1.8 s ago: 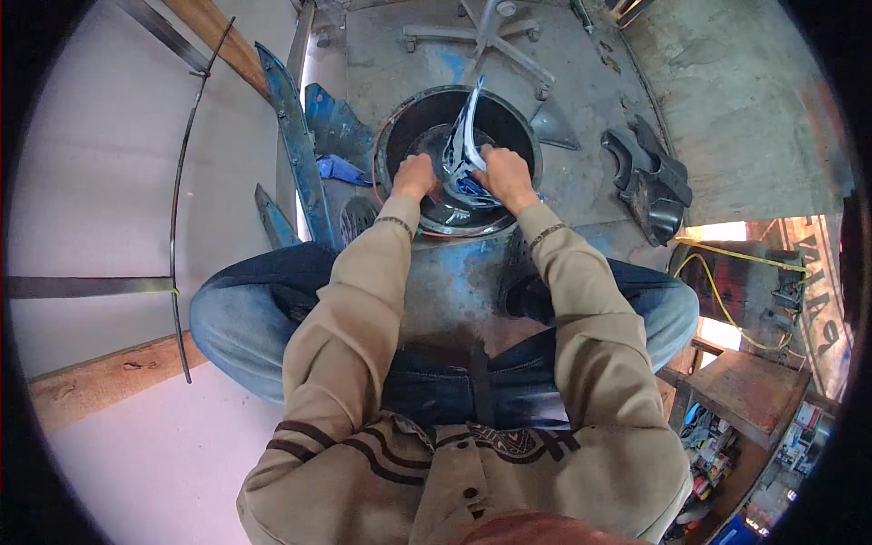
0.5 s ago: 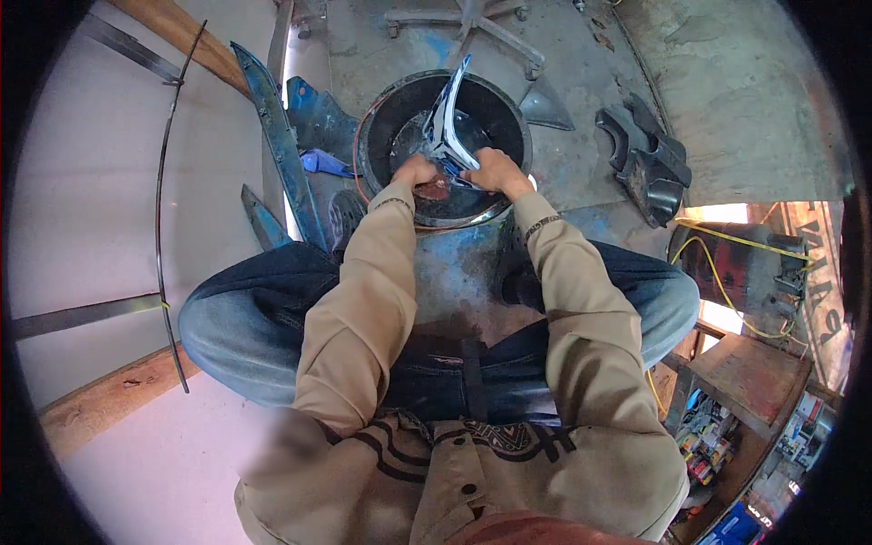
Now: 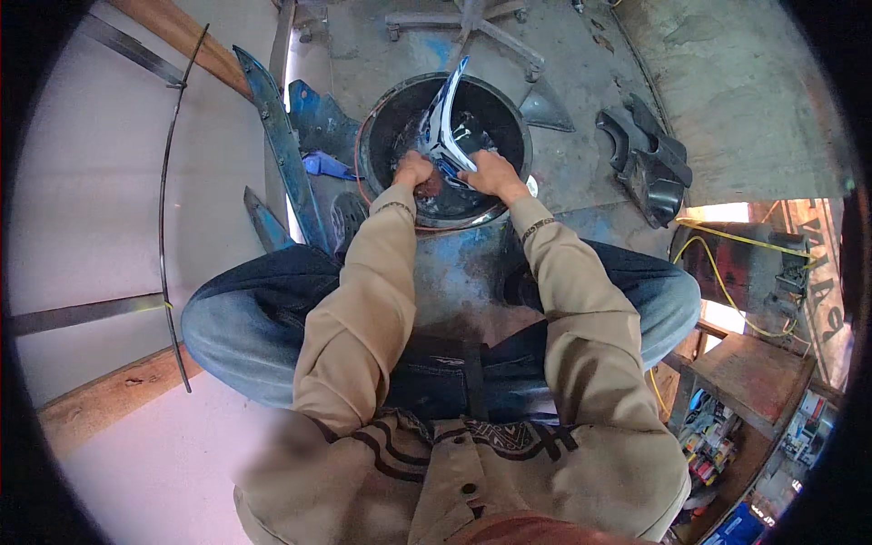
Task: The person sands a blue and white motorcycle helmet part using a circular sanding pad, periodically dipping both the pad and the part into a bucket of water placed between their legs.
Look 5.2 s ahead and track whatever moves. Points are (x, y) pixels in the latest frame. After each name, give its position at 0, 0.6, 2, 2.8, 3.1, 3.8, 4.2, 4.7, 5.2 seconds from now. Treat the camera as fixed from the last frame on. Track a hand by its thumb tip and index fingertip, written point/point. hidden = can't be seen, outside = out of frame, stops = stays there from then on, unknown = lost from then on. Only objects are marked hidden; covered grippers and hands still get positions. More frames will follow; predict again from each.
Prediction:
blue and white plastic shell part: (444, 131) (469, 96) (462, 120) stops
round reddish sanding pad: (428, 184) (411, 146) (397, 154) (421, 147) (461, 194) (421, 144) (409, 134) (432, 159) (455, 185)
left hand: (429, 164)/(421, 164) (412, 152)/(413, 135) (396, 146)/(384, 136) (416, 156)/(434, 140) (452, 196)/(473, 187) (419, 152)/(428, 144) (409, 138)/(415, 132) (427, 163)/(439, 153) (445, 188)/(461, 178)
right hand: (460, 175)/(470, 162) (490, 157)/(500, 142) (475, 157)/(478, 151) (474, 144)/(499, 148) stops

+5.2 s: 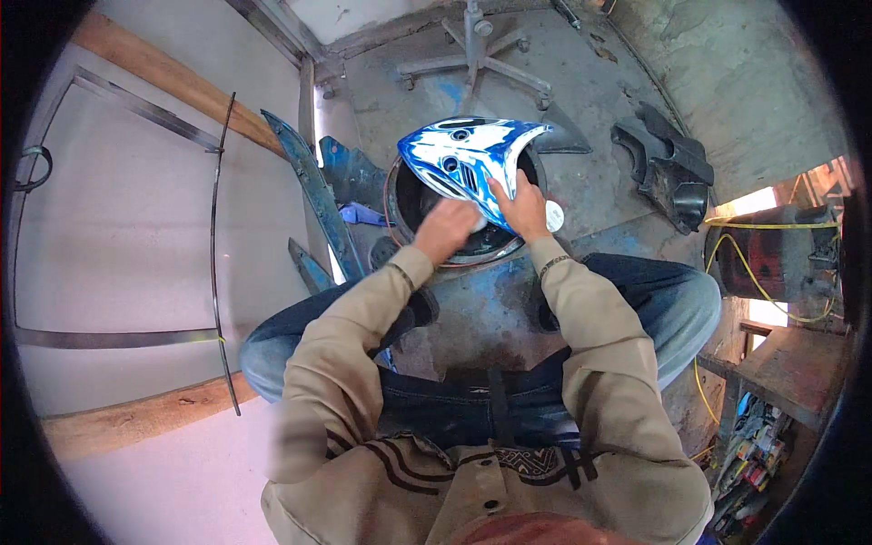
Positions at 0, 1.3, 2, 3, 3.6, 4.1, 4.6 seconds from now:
round reddish sanding pad: (474, 221) (477, 219) (434, 185) (423, 177) (471, 215) (484, 223) (453, 196)
left hand: (466, 224)/(479, 214) (468, 220)/(478, 211) (432, 193)/(444, 180) (424, 182)/(432, 173) (467, 216)/(473, 207) (478, 231)/(482, 222) (454, 206)/(455, 200)

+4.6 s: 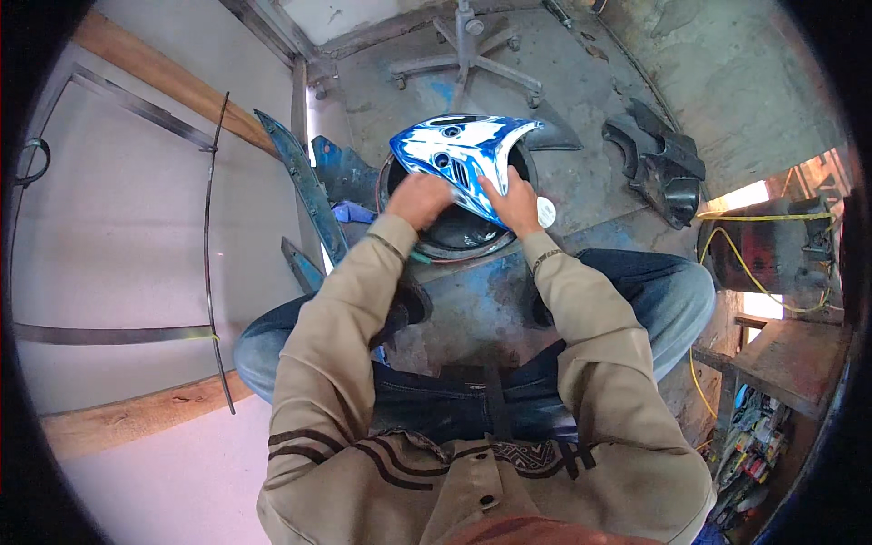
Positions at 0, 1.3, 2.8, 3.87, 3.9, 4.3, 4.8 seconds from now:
round reddish sanding pad: (447, 193) (453, 195) hidden hidden hidden hidden (431, 183)
left hand: (448, 203)/(448, 197) (451, 203)/(451, 197) (436, 203)/(440, 196) (449, 205)/(453, 197) (435, 192)/(438, 184) (446, 205)/(448, 198) (434, 191)/(438, 185)

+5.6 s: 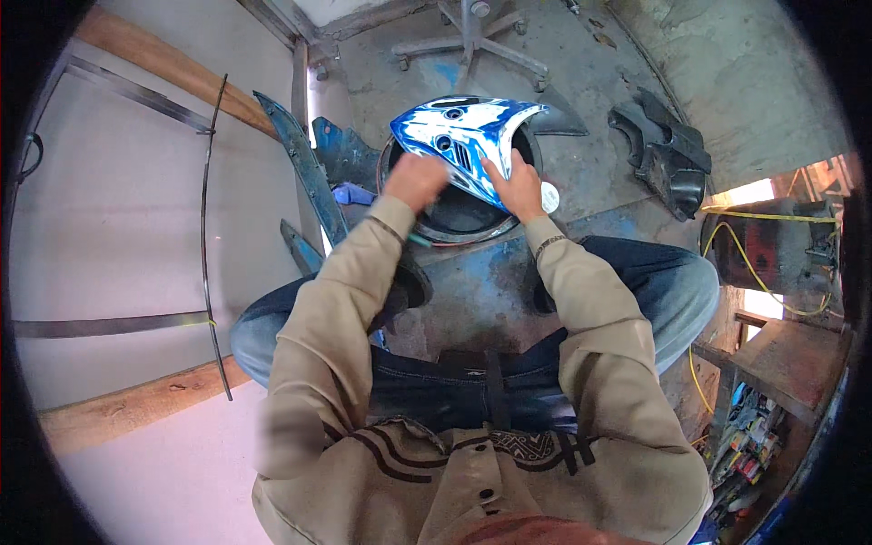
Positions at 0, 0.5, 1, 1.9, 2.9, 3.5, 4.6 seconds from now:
left hand: (442, 182)/(443, 178) (421, 156)/(422, 151) (424, 156)/(419, 156) (420, 160)/(423, 154) (442, 181)/(444, 177) (472, 214)/(475, 206) (430, 175)/(432, 167)

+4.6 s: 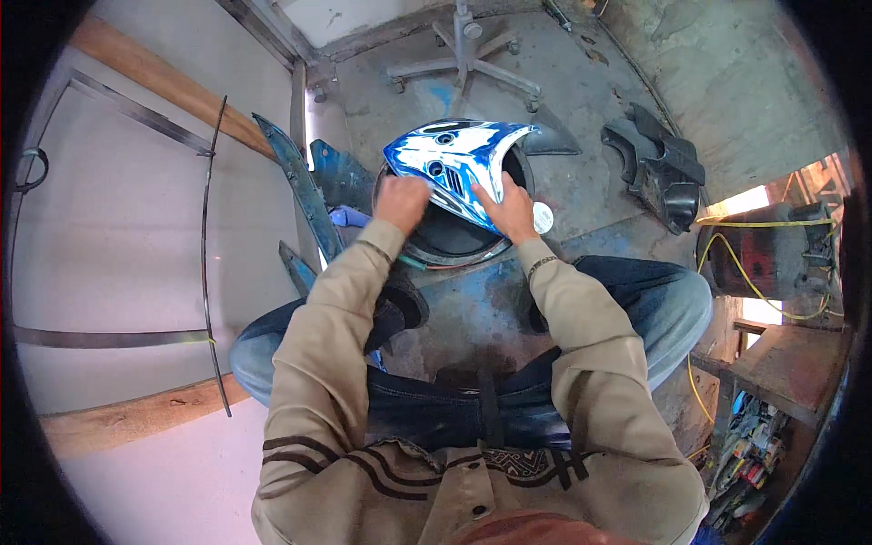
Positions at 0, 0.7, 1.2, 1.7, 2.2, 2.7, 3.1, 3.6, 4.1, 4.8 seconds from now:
round reddish sanding pad: hidden hidden hidden hidden hidden hidden hidden hidden (386, 170) (397, 193)
left hand: (424, 199)/(426, 191) (424, 194)/(426, 192) (412, 184)/(413, 181) (421, 187)/(418, 182) (459, 218)/(460, 213) (467, 233)/(464, 227) (475, 235)/(471, 230) (437, 203)/(431, 198) (358, 157)/(371, 155) (388, 177)/(392, 170)

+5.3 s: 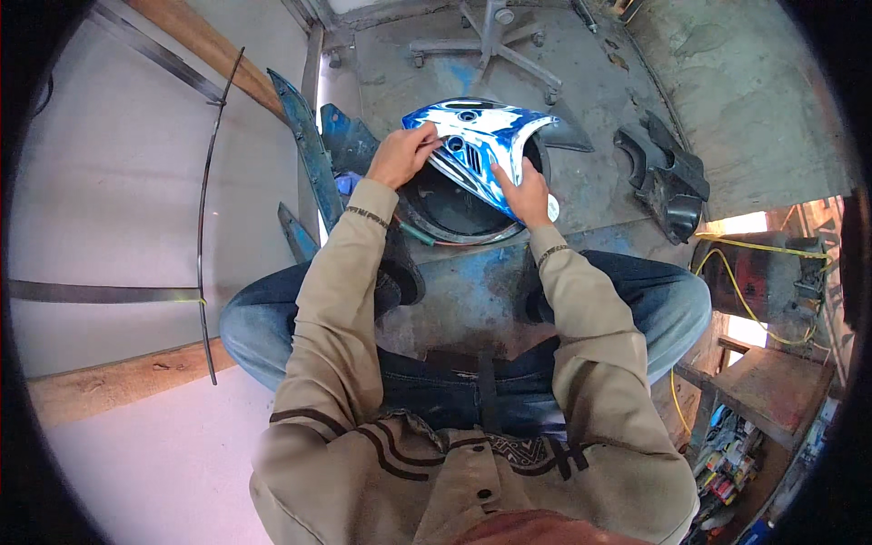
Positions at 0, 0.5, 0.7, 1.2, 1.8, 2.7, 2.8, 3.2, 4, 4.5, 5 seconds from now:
round reddish sanding pad: (428, 147) (435, 165) (432, 167) (472, 200) (428, 163) (424, 159) hidden hidden hidden hidden (448, 183)
left hand: (439, 146)/(432, 141) (436, 169)/(445, 163) (434, 169)/(443, 162) (462, 199)/(474, 187) (428, 172)/(438, 162) (422, 167)/(431, 158) (442, 187)/(454, 176) (424, 170)/(435, 158) (427, 169)/(436, 160) (443, 184)/(451, 174) (461, 200)/(474, 195)

